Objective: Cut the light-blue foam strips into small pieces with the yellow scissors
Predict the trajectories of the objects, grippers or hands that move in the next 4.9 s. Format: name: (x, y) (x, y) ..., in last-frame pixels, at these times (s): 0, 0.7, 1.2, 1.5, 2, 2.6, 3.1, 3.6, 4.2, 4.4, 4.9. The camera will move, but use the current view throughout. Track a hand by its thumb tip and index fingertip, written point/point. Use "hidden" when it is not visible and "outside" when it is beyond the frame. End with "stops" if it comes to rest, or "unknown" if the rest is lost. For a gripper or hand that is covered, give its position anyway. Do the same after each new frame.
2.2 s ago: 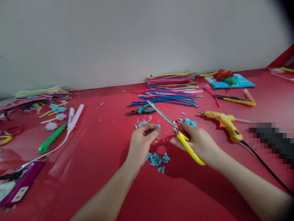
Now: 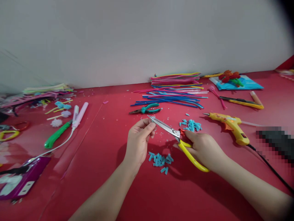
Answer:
yellow-handled scissors: (179, 138) (188, 127) (188, 126) (189, 126) (189, 126) (177, 139) (177, 139) (177, 139) (178, 139) (178, 138) (187, 129)
small light-blue foam piece: (152, 121) (177, 140) (176, 140) (178, 142) (174, 136) (152, 120) (151, 121) (151, 120) (152, 120) (152, 121) (174, 135)
left hand: (138, 125)/(138, 124) (160, 140)/(161, 140) (160, 140)/(159, 142) (161, 141)/(161, 141) (157, 138)/(156, 138) (136, 124)/(136, 124) (137, 125)/(137, 125) (137, 125)/(137, 125) (137, 124)/(137, 123) (137, 125)/(137, 124) (156, 137)/(156, 137)
right hand: (164, 144)/(173, 144) (163, 136)/(164, 139) (162, 136)/(166, 140) (163, 137)/(166, 143) (165, 135)/(165, 138) (161, 145)/(170, 143) (161, 145)/(169, 143) (161, 146)/(171, 145) (162, 145)/(172, 145) (162, 144)/(172, 145) (162, 135)/(163, 136)

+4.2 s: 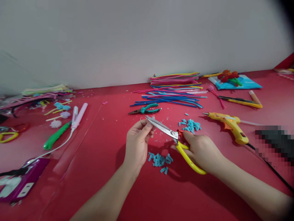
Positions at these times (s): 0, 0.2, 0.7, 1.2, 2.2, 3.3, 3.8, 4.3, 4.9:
yellow-handled scissors: (177, 139) (177, 138) (186, 129) (193, 121) (185, 130) (184, 135) (187, 133) (184, 138) (183, 142)
small light-blue foam piece: (151, 120) (151, 121) (173, 135) hidden hidden hidden hidden hidden hidden
small light-blue foam piece: hidden hidden hidden hidden hidden (175, 145) (176, 143) (160, 127) (156, 124)
left hand: (136, 125)/(136, 123) (136, 125)/(136, 124) (155, 137)/(156, 137) (144, 129)/(145, 133) (152, 155)/(156, 158) (159, 146)/(159, 146) (160, 143)/(159, 145) (142, 127)/(141, 128) (138, 125)/(139, 127)
right hand: (161, 145)/(171, 145) (161, 144)/(171, 145) (161, 135)/(162, 136) (178, 125)/(184, 127) (170, 134)/(173, 133) (165, 143)/(165, 145) (164, 142)/(165, 144) (164, 149)/(172, 149) (162, 149)/(174, 156)

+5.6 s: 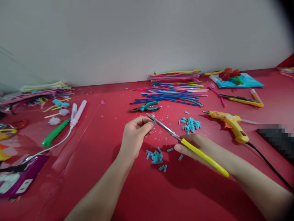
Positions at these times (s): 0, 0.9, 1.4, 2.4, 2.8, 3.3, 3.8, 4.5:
yellow-handled scissors: (181, 141) (181, 140) (184, 129) (183, 131) (180, 135) stops
small light-blue foam piece: (154, 122) (154, 123) (172, 137) (175, 139) (157, 122) (154, 120) stops
left hand: (136, 123)/(137, 124) (136, 124)/(137, 126) (156, 137)/(156, 139) (160, 139)/(158, 140) (142, 125)/(141, 125) (139, 124)/(140, 125) stops
right hand: (161, 148)/(173, 154) (158, 148)/(171, 153) (159, 139)/(162, 140) (160, 137)/(165, 139) (163, 143)/(171, 139) (162, 143)/(172, 141) stops

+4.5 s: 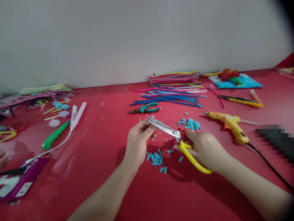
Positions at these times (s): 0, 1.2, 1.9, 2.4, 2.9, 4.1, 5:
yellow-handled scissors: (179, 139) (187, 131) (176, 138) (177, 139) (175, 141) (190, 125) (179, 137)
small light-blue foam piece: (153, 122) (176, 141) (151, 119) (151, 119) (150, 119) (177, 139) (156, 123)
left hand: (139, 126)/(140, 126) (161, 143)/(161, 143) (137, 125)/(137, 123) (136, 125)/(137, 126) (135, 125)/(136, 124) (159, 139)/(160, 142) (141, 126)/(140, 125)
right hand: (164, 145)/(173, 143) (159, 139)/(163, 140) (160, 145)/(169, 142) (161, 145)/(170, 143) (158, 146)/(168, 145) (162, 136)/(163, 136) (161, 145)/(169, 141)

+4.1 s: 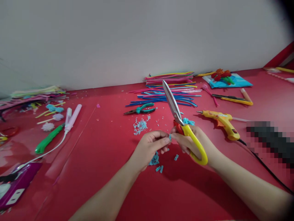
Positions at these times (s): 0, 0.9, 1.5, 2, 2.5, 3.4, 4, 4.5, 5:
yellow-handled scissors: (182, 124) (173, 135) (171, 137) (171, 138) (172, 137) (179, 130) (174, 134) (171, 137) (171, 137)
small light-blue foam piece: (170, 138) (151, 123) (146, 120) (146, 120) (145, 121) (170, 140) (152, 124) (146, 120) (145, 120)
left hand: (153, 138)/(155, 141) (136, 127)/(135, 126) (131, 125)/(132, 126) (132, 125)/(132, 126) (131, 124)/(132, 125) (156, 141)/(155, 142) (137, 128)/(136, 127) (132, 125)/(132, 125) (132, 126)/(132, 126)
right hand: (156, 135)/(157, 136) (156, 144)/(164, 140) (157, 144)/(165, 141) (156, 145)/(165, 143) (158, 143)/(168, 142) (157, 139)/(161, 140) (157, 142)/(165, 139) (156, 145)/(164, 142) (156, 145)/(164, 142)

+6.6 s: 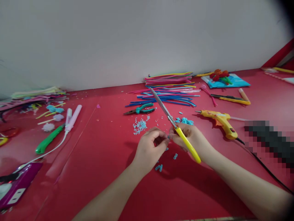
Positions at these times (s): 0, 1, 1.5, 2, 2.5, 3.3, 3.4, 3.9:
yellow-handled scissors: (176, 128) (180, 125) (178, 128) (169, 138) (169, 139) (170, 136) (172, 133) (177, 129)
small light-blue foam piece: (168, 138) (164, 132) (169, 138) (144, 120) (143, 120) (143, 121) (147, 121) (168, 138)
left hand: (152, 139)/(151, 141) (149, 135)/(147, 136) (154, 140)/(152, 141) (131, 126)/(130, 126) (129, 125)/(128, 126) (129, 124)/(129, 126) (132, 125)/(133, 126) (154, 140)/(154, 141)
right hand: (155, 136)/(158, 137) (155, 136)/(157, 134) (154, 135)/(158, 138) (153, 145)/(161, 142) (154, 145)/(162, 144) (155, 143)/(163, 143) (154, 139)/(161, 142) (155, 135)/(158, 136)

